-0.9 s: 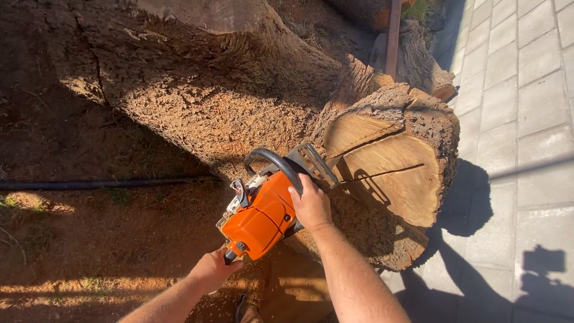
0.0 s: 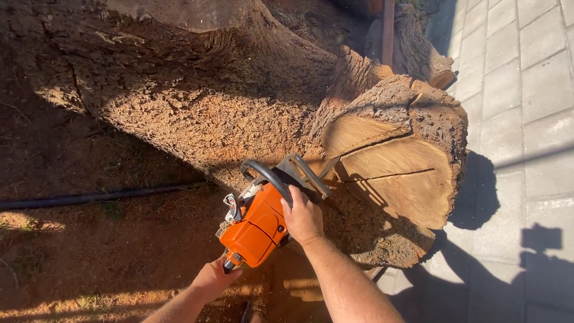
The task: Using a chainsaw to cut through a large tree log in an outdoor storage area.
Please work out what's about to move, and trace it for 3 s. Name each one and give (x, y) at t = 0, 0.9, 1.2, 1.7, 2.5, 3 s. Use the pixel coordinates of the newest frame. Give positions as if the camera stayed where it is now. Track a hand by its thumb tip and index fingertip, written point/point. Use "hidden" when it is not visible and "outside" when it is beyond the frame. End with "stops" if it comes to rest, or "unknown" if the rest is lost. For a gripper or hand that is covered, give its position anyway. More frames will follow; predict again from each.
orange chainsaw: (264, 217) (287, 191) (290, 188) (285, 196) stops
left hand: (240, 271)/(235, 263) (266, 241)/(264, 236) (269, 239)/(264, 237) (262, 247)/(251, 239) (267, 253)/(256, 249) (264, 248)/(253, 236)
right hand: (283, 201)/(289, 189) (308, 172)/(313, 163) (310, 169)/(316, 159) (306, 176)/(313, 165) stops

